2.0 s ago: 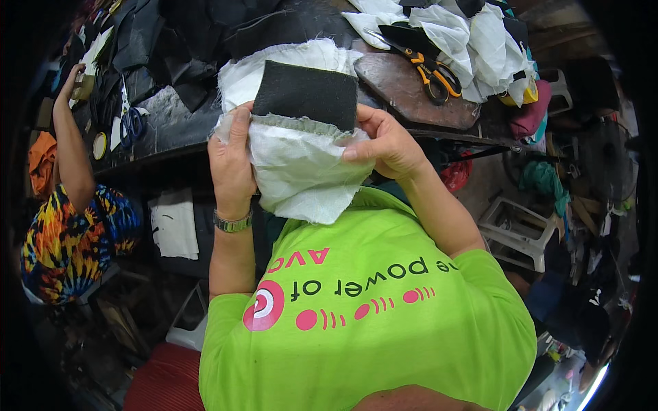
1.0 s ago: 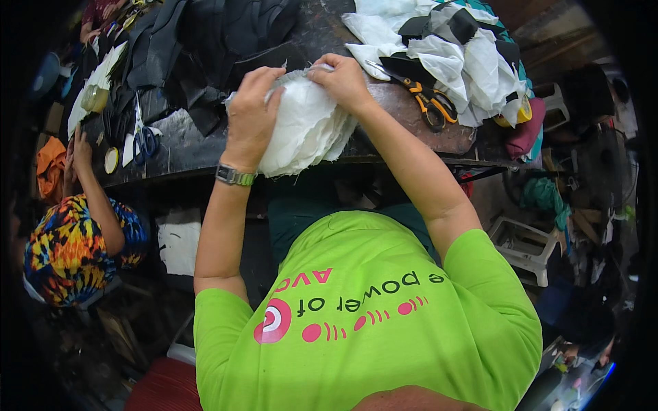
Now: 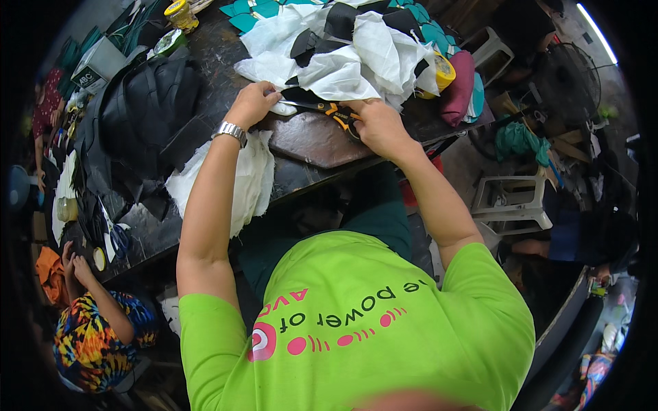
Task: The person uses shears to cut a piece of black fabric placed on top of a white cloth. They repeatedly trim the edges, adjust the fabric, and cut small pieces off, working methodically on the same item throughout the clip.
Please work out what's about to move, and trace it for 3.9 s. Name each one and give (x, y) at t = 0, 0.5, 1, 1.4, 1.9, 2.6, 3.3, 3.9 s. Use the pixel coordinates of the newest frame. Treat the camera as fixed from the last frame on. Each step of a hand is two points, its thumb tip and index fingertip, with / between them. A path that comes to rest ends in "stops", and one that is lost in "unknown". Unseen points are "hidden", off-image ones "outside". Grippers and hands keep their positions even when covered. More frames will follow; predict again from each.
orange and black shears: (337, 113) (393, 98) (330, 157) (329, 173) (303, 129) (331, 131) (352, 187) (350, 180)
black panel with white lining: (269, 74) (314, 144) (311, 181) (306, 184) (310, 181) (299, 194) (292, 197) (292, 205)
black panel with white lining: hidden (291, 103) (286, 117) (281, 121) (276, 125) (278, 124) (287, 125) (332, 127)
left hand: (276, 99)/(272, 94) (302, 160)/(298, 155) (309, 170)/(308, 159) (304, 159)/(309, 151) (318, 170)/(310, 158) (305, 163)/(311, 149) (300, 173)/(300, 136) (308, 182)/(309, 149)
right hand: (359, 120)/(346, 99) (388, 113)/(390, 94) (340, 179)/(333, 152) (335, 195)/(329, 166) (309, 152)/(311, 115) (343, 156)/(336, 128) (371, 207)/(353, 184) (368, 202)/(351, 178)

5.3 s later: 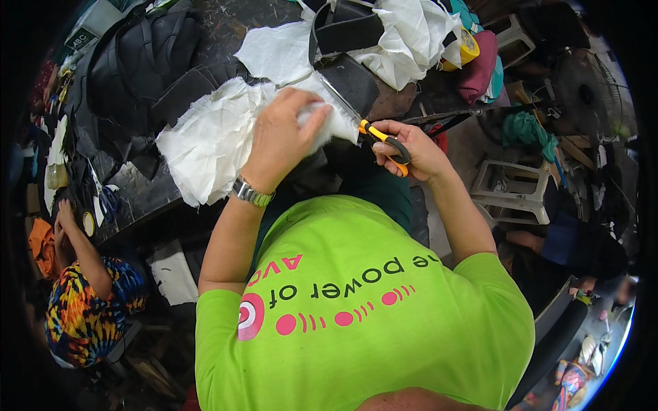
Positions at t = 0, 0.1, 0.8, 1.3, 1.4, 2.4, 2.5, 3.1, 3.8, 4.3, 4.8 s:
orange and black shears: (370, 130) (370, 131) (382, 134) (378, 141) (380, 143) (377, 140) (378, 140) (375, 139) (391, 93) (364, 115) (402, 117)
black panel with white lining: (334, 121) (334, 122) (349, 125) (315, 154) (316, 156) (317, 158) (317, 158) (317, 159) (297, 122) (299, 112) (311, 116)
black panel with white lining: (339, 84) (339, 84) (301, 82) (338, 138) (340, 139) (342, 142) (342, 142) (343, 143) (320, 105) (325, 100) (333, 110)
black panel with white lining: (280, 51) (280, 51) (291, 59) (282, 66) (281, 70) (281, 72) (282, 72) (281, 73) (286, 44) (299, 59) (313, 67)
left hand: (332, 122)/(316, 117) (324, 106)/(309, 92) (325, 102)/(323, 93) (322, 112)/(326, 92) (323, 114)/(326, 91) (323, 116)/(323, 90) (324, 116)/(324, 89) (325, 118)/(325, 97) (307, 80)/(294, 67) (315, 60)/(297, 51) (332, 68)/(312, 64)
right hand: (376, 144)/(367, 130) (375, 146)/(367, 133) (393, 161)/(382, 131) (392, 165)/(378, 138) (394, 168)/(381, 140) (392, 166)/(379, 138) (392, 166)/(377, 138) (389, 165)/(377, 137) (389, 88)/(384, 88) (366, 132)/(361, 115) (412, 143)/(400, 114)

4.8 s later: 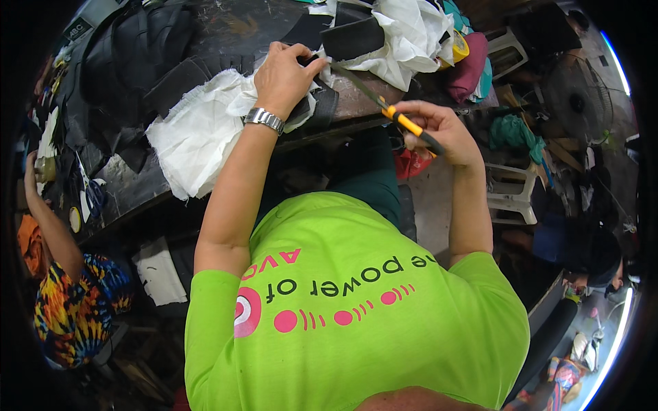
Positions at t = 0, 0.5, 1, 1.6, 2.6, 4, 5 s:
orange and black shears: (393, 113) (372, 98) (380, 115) (376, 126) (395, 120) (373, 121) (347, 60)
black panel with white lining: (301, 111) (308, 143) (303, 145) (304, 147) (302, 145) (302, 154) (301, 195)
black panel with white lining: (324, 106) (336, 125) (335, 124) (337, 128) (334, 127) (338, 138) (332, 174)
black panel with white lining: (306, 62) (308, 84) (302, 86) (305, 88) (301, 86) (307, 93) (327, 127)
left hand: (325, 64)/(304, 60) (318, 93)/(316, 78) (317, 87)/(311, 85) (317, 92)/(316, 78) (318, 86)/(317, 78) (317, 98)/(316, 65) (299, 141)/(299, 121)
right hand: (403, 139)/(391, 110) (375, 117)/(372, 100) (390, 141)/(379, 113) (389, 152)/(377, 125) (406, 149)/(394, 115) (384, 141)/(372, 118) (329, 130)/(312, 105)

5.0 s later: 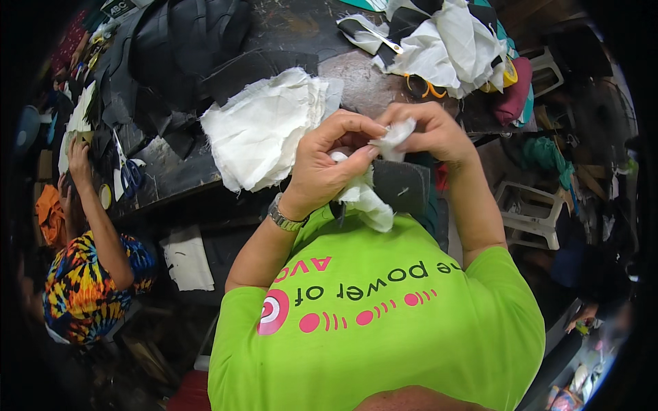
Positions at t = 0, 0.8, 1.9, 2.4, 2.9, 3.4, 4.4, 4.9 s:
black panel with white lining: (367, 203) (309, 208) (273, 214) (216, 164) (205, 168) (214, 157) (235, 136) (224, 110)
black panel with white lining: (399, 187) hidden (280, 197) (232, 140) (213, 140) (261, 127) (326, 238) (333, 232)
black panel with white lining: (391, 139) (316, 147) (283, 155) (258, 114) (273, 128) stops
left hand: (370, 151)/(373, 132) (266, 138)/(294, 134) (253, 180)/(251, 169) (211, 116)/(209, 113) (185, 119)/(187, 116) (230, 129)/(228, 123) (220, 159)/(217, 140) (220, 116)/(219, 104)
right hand: (396, 143)/(382, 117) (355, 209)/(343, 195) (317, 160)/(305, 128) (273, 67)/(265, 51) (253, 128)/(237, 95) (280, 123)/(270, 106) (375, 217)/(362, 206) (377, 213)/(362, 199)

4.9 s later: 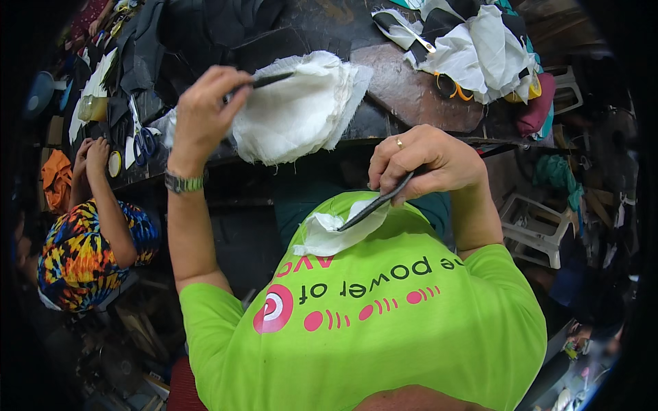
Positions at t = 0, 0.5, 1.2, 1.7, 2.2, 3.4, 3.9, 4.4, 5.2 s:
black panel with white lining: (252, 84) (265, 121) (289, 181) (257, 170) hidden (268, 221) (221, 130) (197, 131) (239, 128)
black panel with white lining: (353, 218) (374, 153) (309, 114) (296, 119) (317, 135) (322, 199) (269, 92) (279, 100) (278, 89)
left hand: (247, 90)/(247, 78) (313, 61)/(312, 49) (276, 105)/(284, 94) (249, 114)/(255, 99) (286, 146)/(290, 120) (284, 219)/(271, 209) (235, 85)/(229, 88) (266, 95)/(264, 67) (195, 73)/(209, 61)
right hand: (399, 204)/(386, 188) (403, 155)/(399, 142) (377, 110)/(366, 78) (383, 122)/(381, 114) (356, 146)/(320, 87) (375, 162)/(365, 154) (291, 52)/(296, 44) (299, 62)/(298, 44) (288, 117)/(281, 72)

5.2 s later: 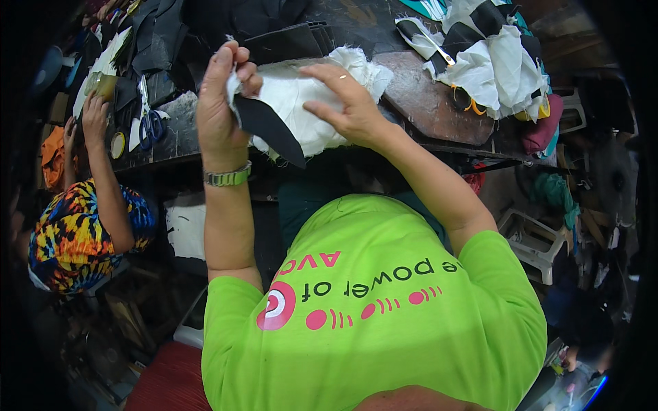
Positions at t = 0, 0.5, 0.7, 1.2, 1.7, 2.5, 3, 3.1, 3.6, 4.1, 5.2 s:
orange and black shears: (462, 88) (462, 88) (462, 88) (462, 88) (462, 88) (462, 88) (462, 88) (462, 88) (462, 88) (459, 76) (502, 120)
black panel with white lining: (259, 118) (326, 105) (330, 104) (352, 110) (350, 157) (315, 153) (296, 90) (301, 94) (349, 92) stops
heap of linked black and white fabric: (489, 64) (489, 64) (489, 64) (489, 64) (489, 64) (489, 64) (489, 64) (489, 64) (489, 64) (489, 64) (498, 82)
left hand: (220, 57)/(235, 46) (239, 68)/(271, 61) (272, 77)/(299, 73) (331, 114)/(314, 82) (308, 166)/(319, 162) (283, 133)/(283, 114) (264, 76)/(243, 64) (258, 77)/(237, 60) (330, 119)/(316, 55) (357, 75)/(354, 49) (422, 98)/(432, 89)
right hand: (307, 114)/(305, 67) (352, 91)/(337, 91) (355, 100)/(348, 87) (362, 98)/(359, 78) (381, 136)/(379, 122) (355, 145)/(348, 134) (320, 60)/(322, 56) (323, 62)/(324, 58) (355, 67)/(358, 58) (464, 100)/(464, 84) (493, 142)/(490, 114)

